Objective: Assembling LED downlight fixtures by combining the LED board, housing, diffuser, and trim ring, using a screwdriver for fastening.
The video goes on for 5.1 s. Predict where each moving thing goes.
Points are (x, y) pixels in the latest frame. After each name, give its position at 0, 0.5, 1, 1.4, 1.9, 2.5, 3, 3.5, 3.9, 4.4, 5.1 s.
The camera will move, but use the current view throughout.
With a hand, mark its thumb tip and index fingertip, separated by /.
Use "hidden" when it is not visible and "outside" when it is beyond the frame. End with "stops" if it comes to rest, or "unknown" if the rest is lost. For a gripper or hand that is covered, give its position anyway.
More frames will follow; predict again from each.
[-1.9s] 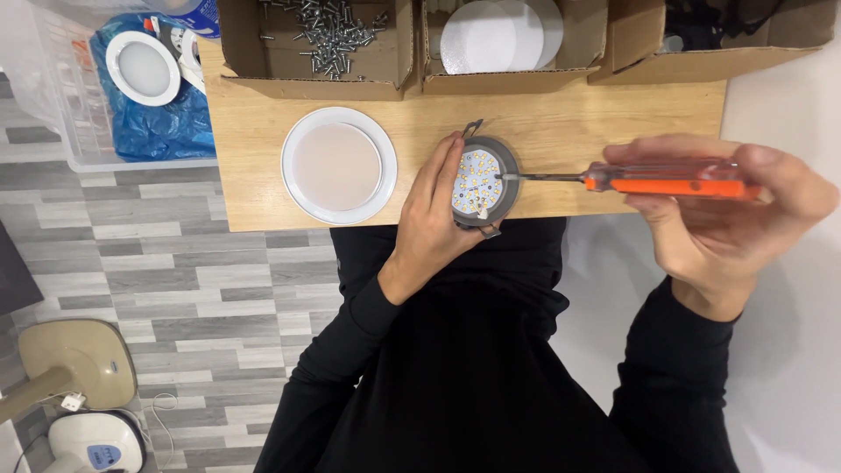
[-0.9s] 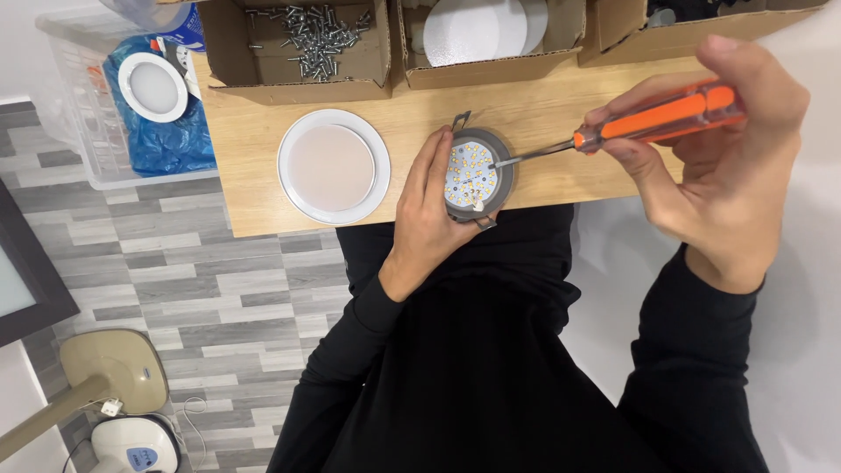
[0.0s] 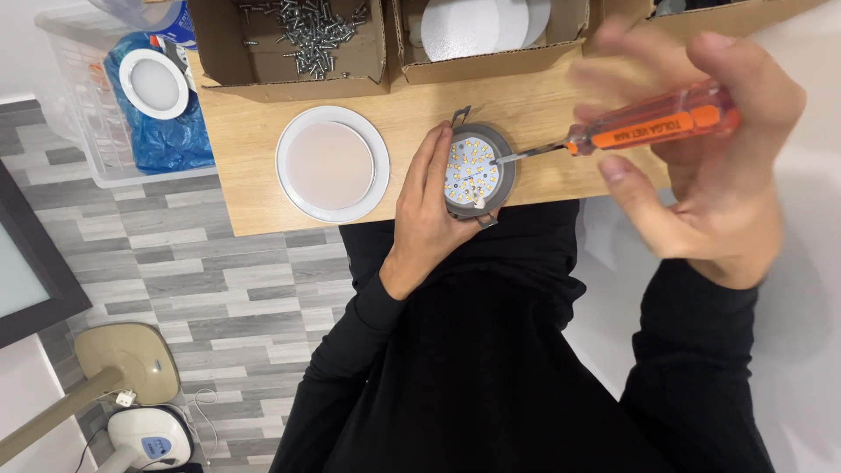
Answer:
orange-handled screwdriver: (618, 131) (633, 140) (617, 153) (597, 201) (624, 132) (637, 143) (573, 219) (592, 180) (636, 106) (615, 109) (572, 109)
right hand: (607, 153)/(703, 50) (614, 144)/(771, 64) (598, 156)/(738, 80) (669, 177)/(577, 189) (623, 125)/(746, 39) (641, 141)/(768, 74) (514, 248)/(635, 197) (556, 202)/(677, 116) (629, 100)/(795, 31) (603, 107)/(750, 32) (534, 144)/(630, 10)

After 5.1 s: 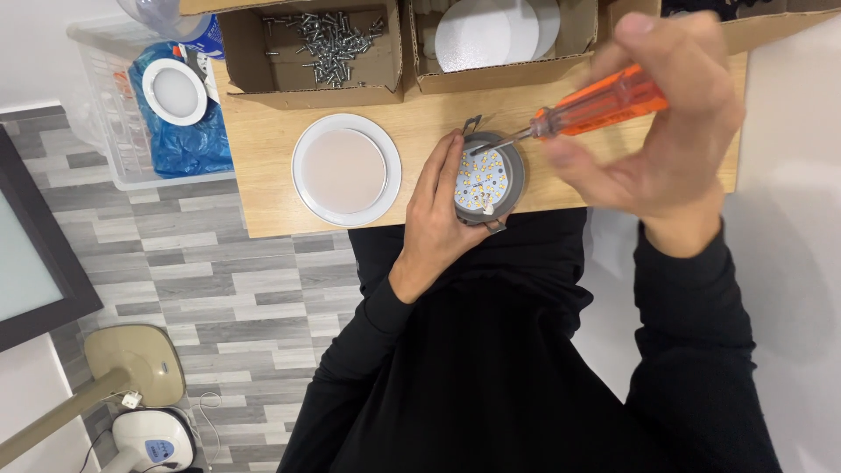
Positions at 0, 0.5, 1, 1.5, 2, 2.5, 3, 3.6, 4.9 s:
orange-handled screwdriver: (576, 116) (591, 121) (594, 146) (581, 148) (529, 166) (528, 155) (658, 135) (532, 228) (567, 230)
gray housing with LED board: (485, 177) (486, 177) (484, 178) (483, 177) (480, 178) (481, 180) (485, 188) (484, 270) (509, 283)
left hand: (513, 206)/(458, 140) (513, 208)/(459, 139) (512, 207)/(450, 140) (513, 208)/(453, 140) (510, 206)/(452, 141) (511, 206)/(453, 140) (509, 220)/(460, 149) (490, 325)/(476, 219) (483, 342)/(477, 315)
right hand: (539, 149)/(631, 22) (561, 140)/(657, 31) (571, 161)/(686, 74) (554, 171)/(657, 82) (484, 196)/(549, 102) (491, 179)/(555, 81) (690, 92)/(687, 45) (509, 216)/(502, 217) (554, 232)/(525, 222)

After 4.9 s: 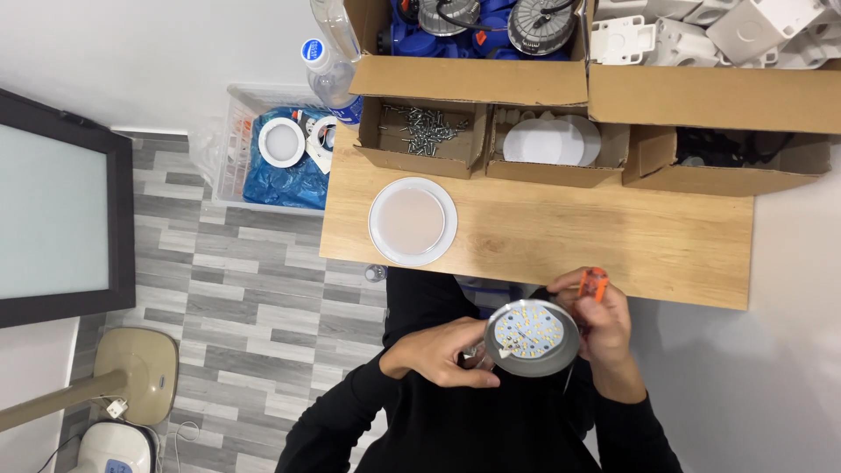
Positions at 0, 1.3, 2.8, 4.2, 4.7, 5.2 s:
orange-handled screwdriver: (587, 302) (627, 247) (619, 218) stops
frosted diffuser disc: (410, 221) (410, 221) (408, 216) (535, 134) stops
white trim ring: (413, 221) (413, 221) (413, 221) (409, 217) (473, 254) (514, 261)
left hand: (499, 383)/(498, 358) outside (412, 233)/(389, 180) (435, 271)/(422, 225) (448, 278)/(450, 260) (473, 265)/(478, 249)
right hand: (576, 299)/(551, 290) (568, 220)/(581, 200) (572, 218)/(589, 196) (576, 218)/(589, 201) (513, 265)/(526, 220) (555, 260)/(562, 240)

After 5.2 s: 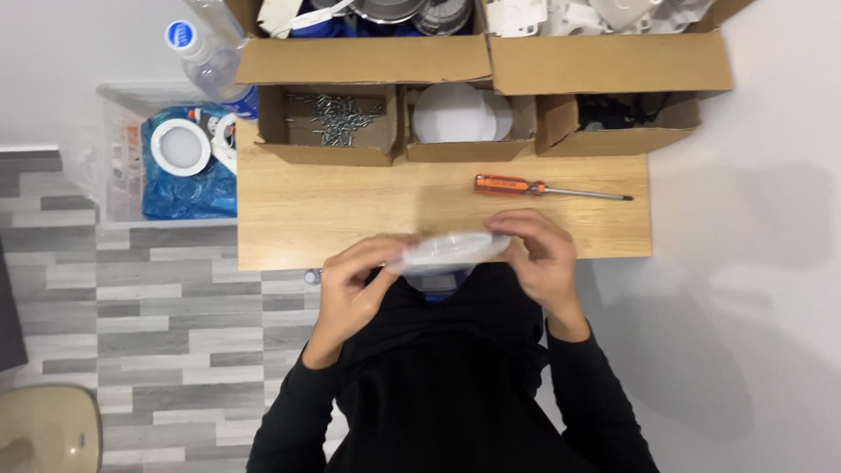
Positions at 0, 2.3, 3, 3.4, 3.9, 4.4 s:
white trim ring: (449, 251) hidden hidden hidden hidden (553, 7)
gray LED housing with white connector: hidden hidden (171, 154) (117, 210) (392, 272) (466, 257)
frosted diffuser disc: (180, 147) (180, 147) (152, 150) (75, 213) (382, 285) (452, 261)
white trim ring: (180, 147) (180, 147) (158, 153) (85, 214) (389, 284) (458, 259)
left hand: (409, 261)/(411, 244) (173, 146)/(160, 158) (164, 138)/(137, 155) (111, 229)/(89, 199) (406, 329)/(375, 270) (482, 328)/(481, 250)
right hand: (488, 243)/(492, 223) (420, 257)/(415, 250) (376, 241)/(377, 242) (383, 243)/(381, 238) (417, 266)/(385, 229) (474, 245)/(449, 210)

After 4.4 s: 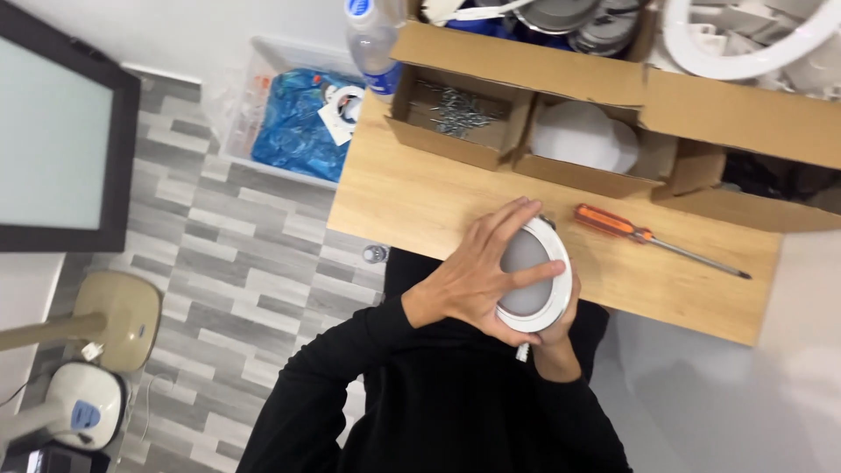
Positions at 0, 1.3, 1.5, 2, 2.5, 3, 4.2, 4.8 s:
orange-handled screwdriver: (644, 236) (644, 236) (644, 236) (644, 236) (644, 236) (653, 246) (730, 288) (702, 270)
gray LED housing with white connector: (544, 273) (501, 203) (522, 203) (548, 229) (556, 264) (551, 256) stops
frosted diffuser disc: (526, 273) (476, 198) (468, 199) (476, 201) stops
white trim ring: (531, 275) (459, 213) (445, 209) (429, 204) stops
left hand: (540, 348)/(568, 269) (408, 201)/(449, 173) (392, 195)/(423, 171) (425, 224)/(396, 178) (557, 305)/(547, 216) (553, 296)/(544, 215) stops
right hand: (554, 265)/(537, 224) (515, 193)/(505, 156) (538, 194)/(525, 158) (601, 205)/(539, 181) (617, 235)/(584, 224) (617, 240)/(633, 217) (737, 284)/outside (668, 248)/(817, 228)

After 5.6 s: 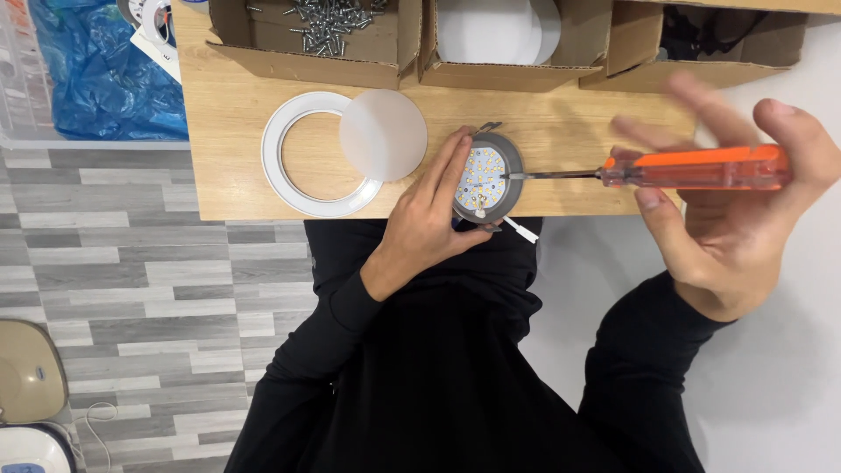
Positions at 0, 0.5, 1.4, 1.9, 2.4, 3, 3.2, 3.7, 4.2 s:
orange-handled screwdriver: (650, 171) (670, 132) (642, 126) (620, 115) (619, 110) (621, 121) (626, 148) (605, 161) (608, 155)
right hand: (640, 184)/(761, 116) (665, 134)/(833, 100) (642, 121)/(797, 66) (558, 111)/(747, 23) (582, 107)/(731, 21) (597, 122)/(750, 39) (613, 145)/(768, 80) (590, 155)/(727, 102) (593, 151)/(732, 98)

